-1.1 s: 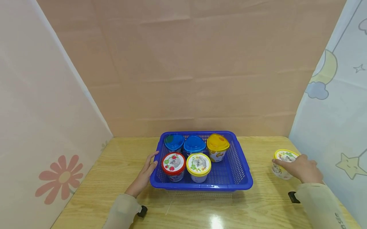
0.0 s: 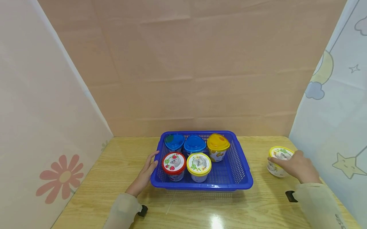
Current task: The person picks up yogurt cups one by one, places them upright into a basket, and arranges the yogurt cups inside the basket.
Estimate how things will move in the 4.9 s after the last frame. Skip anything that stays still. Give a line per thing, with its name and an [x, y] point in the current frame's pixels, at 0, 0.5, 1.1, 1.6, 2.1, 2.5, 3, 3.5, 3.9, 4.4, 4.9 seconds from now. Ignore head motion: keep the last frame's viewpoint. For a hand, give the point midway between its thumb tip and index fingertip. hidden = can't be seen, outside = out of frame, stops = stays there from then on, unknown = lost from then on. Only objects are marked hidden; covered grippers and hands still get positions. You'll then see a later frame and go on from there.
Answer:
white yogurt cup with yellow-rimmed koala lid: [280, 159] [276, 154] [271, 148] [254, 146] [238, 151] [229, 155] [224, 162] [224, 165] stops
right hand: [292, 158] [287, 154] [281, 148] [261, 144] [243, 149] [233, 154] [228, 160] [228, 164] [228, 164] [228, 166] [228, 167]

